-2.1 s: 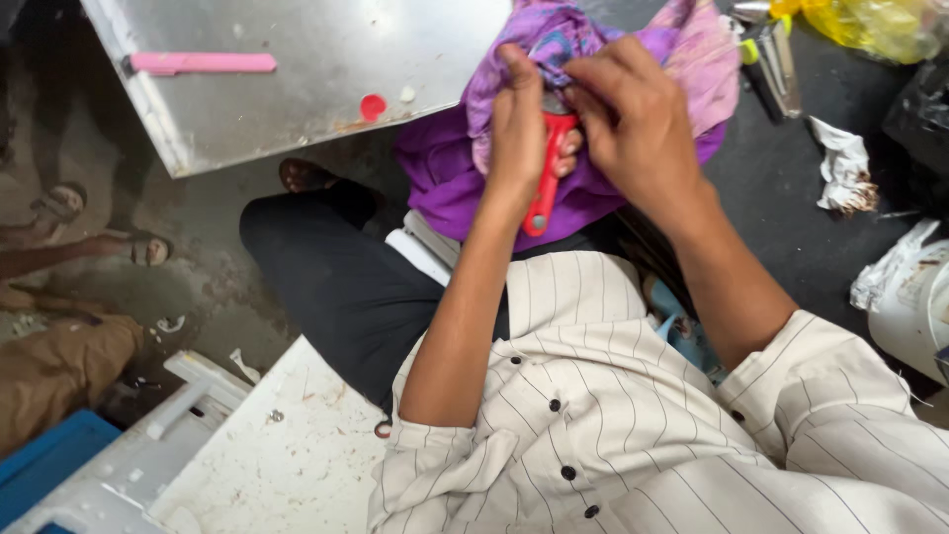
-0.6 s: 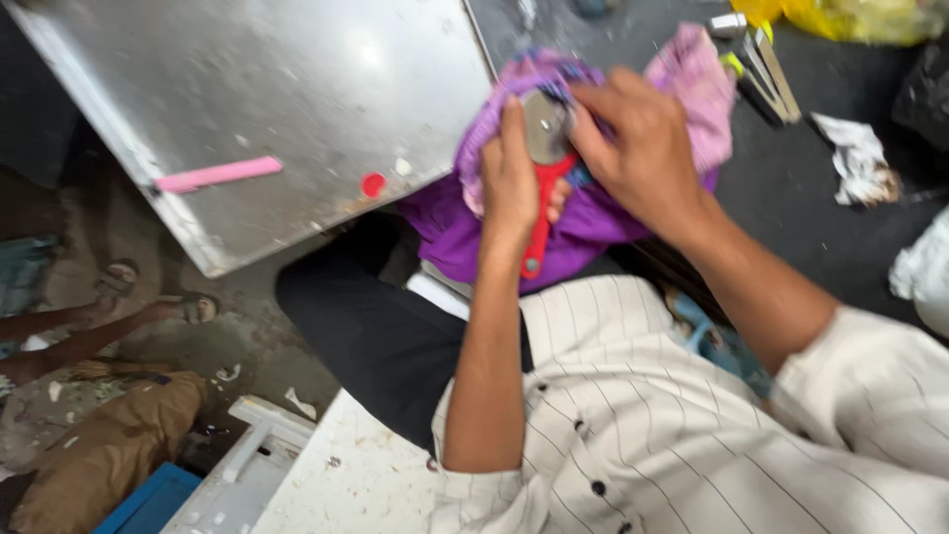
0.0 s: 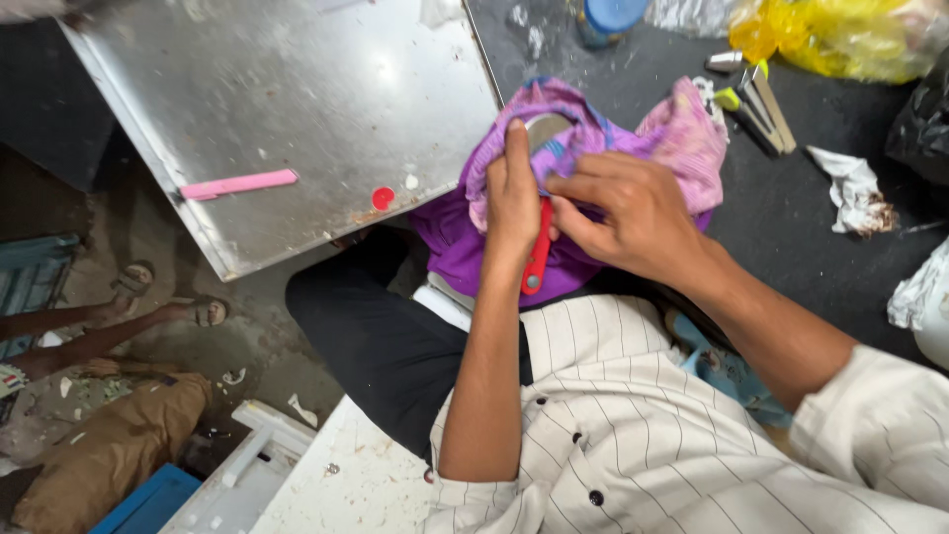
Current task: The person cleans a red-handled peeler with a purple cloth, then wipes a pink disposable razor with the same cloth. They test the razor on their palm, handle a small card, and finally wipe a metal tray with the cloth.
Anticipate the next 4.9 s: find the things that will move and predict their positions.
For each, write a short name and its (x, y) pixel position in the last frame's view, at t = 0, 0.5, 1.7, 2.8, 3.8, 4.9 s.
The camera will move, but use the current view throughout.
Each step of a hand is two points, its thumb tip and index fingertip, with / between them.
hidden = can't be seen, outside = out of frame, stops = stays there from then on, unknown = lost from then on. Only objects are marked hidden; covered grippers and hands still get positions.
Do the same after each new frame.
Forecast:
red-handled wheel cutter: (543, 205) (546, 217) (560, 151) (572, 137) (506, 114) (530, 120)
purple patterned cloth: (578, 171) (570, 177) (508, 189) (488, 186) (534, 197) (539, 195)
left hand: (510, 128)/(553, 166) (505, 121)/(550, 172) (506, 82)/(561, 121) (503, 49)/(571, 46) (439, 59)/(498, 72) (465, 78)/(522, 50)
right hand: (555, 207)/(549, 185) (549, 179)/(538, 158) (585, 117)/(571, 100) (613, 172)/(550, 149) (622, 196)/(576, 192) (574, 170)/(572, 150)

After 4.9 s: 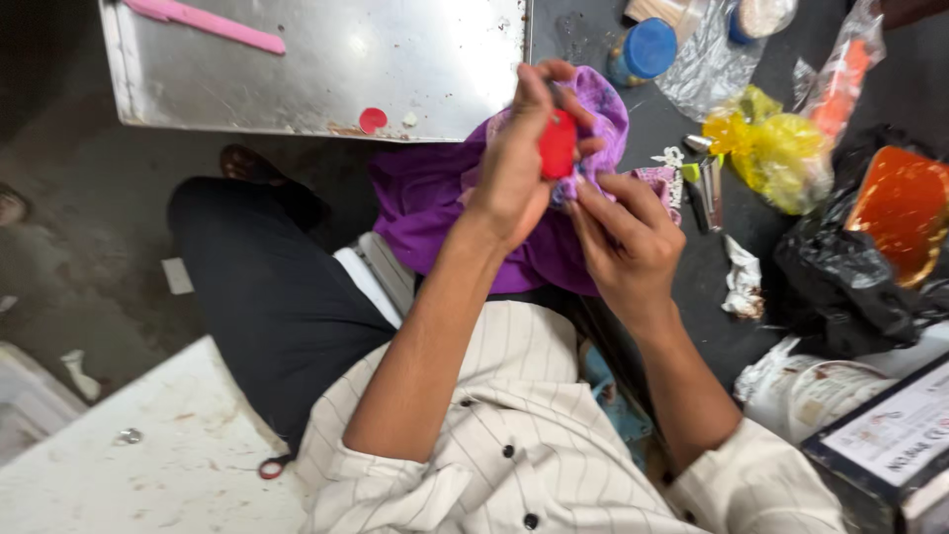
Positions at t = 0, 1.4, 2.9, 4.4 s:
red-handled wheel cutter: (558, 142) (561, 123) (544, 139) (507, 216)
purple patterned cloth: (534, 215) (536, 208) (509, 213) (551, 175)
left hand: (518, 74)/(573, 74) (572, 89)/(564, 95) (517, 119)/(525, 158) (521, 157)/(533, 243)
right hand: (574, 204)/(583, 186) (582, 155)/(593, 142) (587, 207)/(580, 185) (580, 229)/(573, 169)

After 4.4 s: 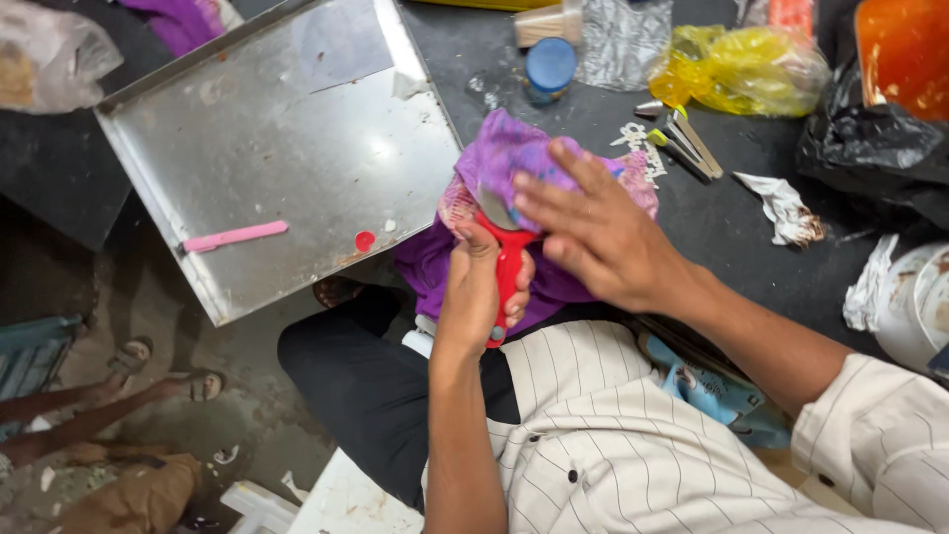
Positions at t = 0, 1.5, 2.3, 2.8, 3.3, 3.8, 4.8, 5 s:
red-handled wheel cutter: (509, 249) (646, 37) stops
pink utility knife: (234, 236) (234, 236) (234, 236) (234, 236) (234, 236) (221, 217) (401, 230) (430, 228)
left hand: (463, 212)/(521, 271) (376, 250)/(440, 232) (352, 269)/(410, 201) (282, 356)/(269, 296) (355, 291)/(358, 278) (344, 302)/(345, 290) (343, 278)/(412, 289) (378, 272)/(447, 289)
right hand: (549, 245)/(523, 196) (698, 152)/(723, 111) (373, 425)/(318, 379) (265, 347)/(250, 301) (293, 210)/(275, 185) (282, 216)/(276, 191) (448, 179)/(440, 170) (480, 183)/(474, 175)

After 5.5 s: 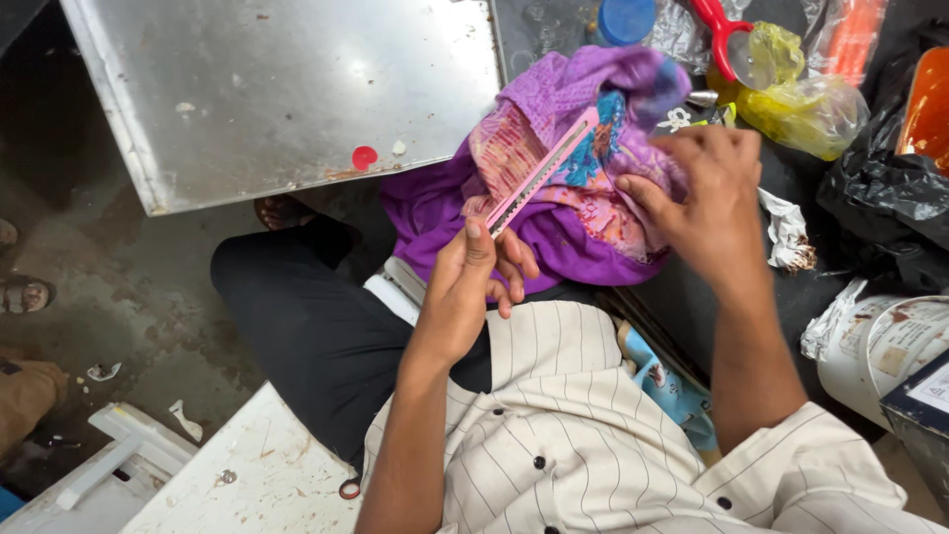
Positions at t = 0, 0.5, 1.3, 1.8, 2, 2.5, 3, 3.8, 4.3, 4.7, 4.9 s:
purple patterned cloth: (549, 178) (520, 182) (588, 159) (535, 185) (551, 181) (539, 197) (550, 226) (549, 225) (567, 218) (578, 207) (595, 206)
pink utility knife: (540, 175) (619, 141) (583, 194) (595, 149) (613, 172) (560, 169) (537, 158) (492, 129) (543, 104) (551, 89) (580, 84)
left hand: (473, 222)/(514, 256) (581, 203)/(580, 226) (531, 254)/(535, 296) (552, 223)/(563, 264) (582, 236)/(581, 256) (480, 164)/(495, 191) (527, 101)/(546, 134) (450, 62)/(489, 75) (502, 65)/(546, 75) (533, 54)/(574, 71) (566, 50)/(600, 75)
right hand: (637, 181)/(665, 141) (597, 194)/(622, 186) (745, 126)/(719, 103) (587, 210)/(625, 204) (626, 167)/(654, 155) (577, 224)/(603, 197) (564, 243)/(583, 220) (569, 246)/(584, 230) (575, 186)/(588, 163) (604, 166)/(619, 158) (620, 153)/(634, 149)

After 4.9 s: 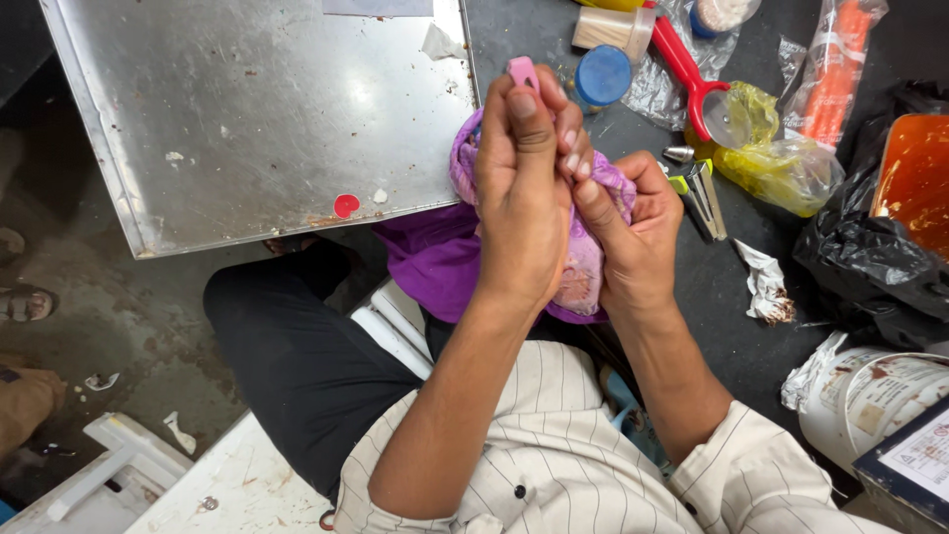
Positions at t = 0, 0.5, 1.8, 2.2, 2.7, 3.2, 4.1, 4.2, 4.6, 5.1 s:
purple patterned cloth: (564, 237) (555, 228) (553, 247) (479, 227) (543, 202) (516, 240) (504, 250) (508, 249) (514, 221) (517, 220)
pink utility knife: (537, 126) (526, 113) (540, 119) (566, 116) (425, 128) (470, 136) (496, 136) (496, 139) (512, 125) (504, 119)
left hand: (521, 94)/(558, 118) (493, 79)/(520, 84) (544, 95)/(544, 105) (589, 103)/(587, 102) (405, 84)/(417, 79) (447, 93)/(469, 83) (472, 105)/(504, 102) (474, 109)/(506, 110) (496, 116)/(524, 119) (486, 114)/(502, 145)
right hand: (585, 189)/(600, 185) (574, 183)/(600, 179) (552, 188)/(560, 151) (589, 176)/(607, 164) (635, 139)/(636, 129) (508, 227)/(515, 168) (517, 209)/(504, 171) (520, 198)/(511, 160) (554, 145)/(537, 107) (560, 140)/(539, 129)

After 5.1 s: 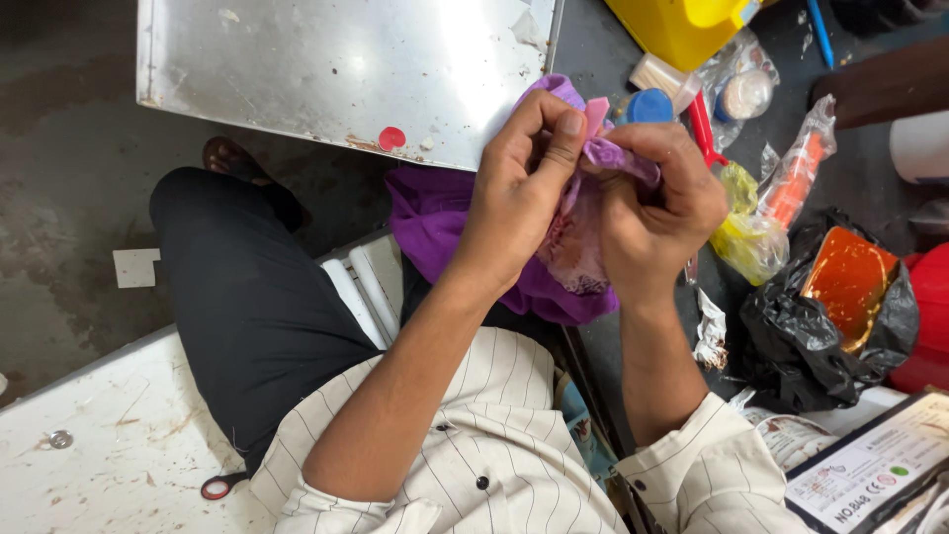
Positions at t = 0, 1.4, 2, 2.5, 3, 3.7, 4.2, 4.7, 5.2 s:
purple patterned cloth: (556, 230) (544, 228) (575, 226) (559, 225) (585, 204) (596, 210) (535, 236) (534, 229) (566, 231)
pink utility knife: (589, 133) hidden (602, 191) (670, 177) (686, 186) (673, 215) (606, 168) (608, 176) (618, 122)
left hand: (577, 123)/(575, 156) (586, 191)/(581, 189) (537, 205)/(527, 201) (600, 220)/(581, 223) (640, 234)/(617, 239) (633, 259)/(596, 267) (586, 226)/(559, 232) (587, 232)/(562, 241) (547, 184)/(539, 215)
right hand: (620, 173)/(614, 155) (592, 185)/(597, 161) (668, 180)/(693, 164) (621, 206)/(627, 183) (693, 189)/(682, 172) (732, 170)/(699, 144) (595, 214)/(589, 200) (607, 198)/(596, 195) (624, 220)/(639, 182)

